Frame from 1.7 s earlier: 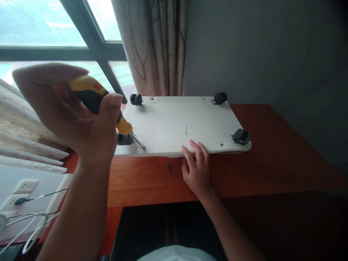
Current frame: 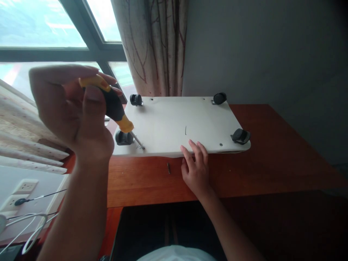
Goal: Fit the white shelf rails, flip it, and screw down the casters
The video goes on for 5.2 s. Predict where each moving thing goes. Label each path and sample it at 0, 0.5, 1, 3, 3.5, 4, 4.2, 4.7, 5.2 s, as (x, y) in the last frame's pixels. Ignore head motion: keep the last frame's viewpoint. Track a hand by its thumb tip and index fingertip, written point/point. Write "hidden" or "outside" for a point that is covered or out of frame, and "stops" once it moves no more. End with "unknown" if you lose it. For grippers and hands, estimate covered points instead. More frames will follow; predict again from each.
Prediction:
yellow and black screwdriver: (114, 108) (114, 107) (112, 106) (111, 110) (116, 109) (114, 110) (114, 110) (117, 111) (122, 110)
left hand: (103, 94)/(94, 75) (104, 89)/(101, 74) (103, 92)/(108, 73) (100, 107)/(85, 80) (110, 103)/(96, 75) unknown

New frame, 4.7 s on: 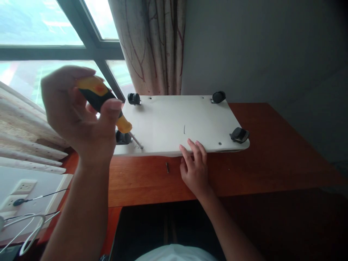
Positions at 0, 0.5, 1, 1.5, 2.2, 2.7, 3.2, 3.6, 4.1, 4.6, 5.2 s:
yellow and black screwdriver: (112, 109) (117, 109) (114, 109) (112, 106) (94, 49) (113, 39) (119, 45) (130, 55) (134, 56) (133, 55) (132, 52)
dark metal screw: (167, 167) (167, 167) (167, 167) (167, 167) (148, 172) (151, 93) (147, 95) (143, 82) (146, 84) stops
left hand: (122, 101)/(93, 73) (120, 101)/(100, 73) (115, 104)/(95, 68) (111, 95)/(105, 79) (94, 38)/(74, 12) (108, 19)/(97, 7) (119, 31)/(109, 20) (132, 43)/(121, 32) (135, 43)/(125, 32) (134, 43)/(125, 31) (131, 40)/(124, 26)
right hand: (186, 160)/(179, 147) (186, 160)/(179, 147) (186, 160)/(179, 147) (178, 168)/(174, 159) (155, 173)/(146, 169) (152, 95)/(151, 93) (152, 98)/(148, 95) (176, 128)/(169, 120) (190, 164)/(186, 154) stops

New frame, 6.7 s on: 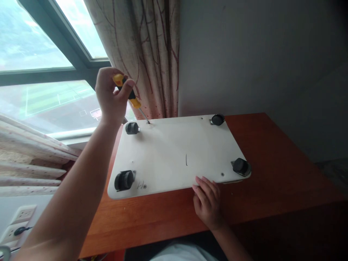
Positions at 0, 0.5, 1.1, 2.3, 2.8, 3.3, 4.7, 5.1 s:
left hand: (135, 84)/(124, 77) (138, 88)/(128, 72) (132, 88)/(125, 68) (134, 85)/(135, 71) (139, 87)/(134, 73) (142, 86)/(137, 74) (137, 87)/(132, 73) (135, 89)/(132, 74)

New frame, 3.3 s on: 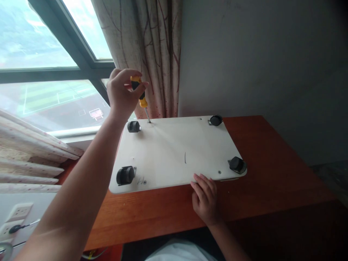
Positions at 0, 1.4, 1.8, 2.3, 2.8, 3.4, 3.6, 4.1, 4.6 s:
left hand: (145, 87)/(141, 75) (141, 87)/(136, 74) (139, 89)/(136, 75) (141, 88)/(134, 73) (140, 86)/(134, 75) (138, 85)/(136, 73) (143, 86)/(136, 76) (140, 83)/(139, 74) (141, 84)/(142, 74)
right hand: (196, 190)/(191, 185) (197, 190)/(191, 185) (197, 189)/(189, 182) (187, 185)/(188, 173) stops

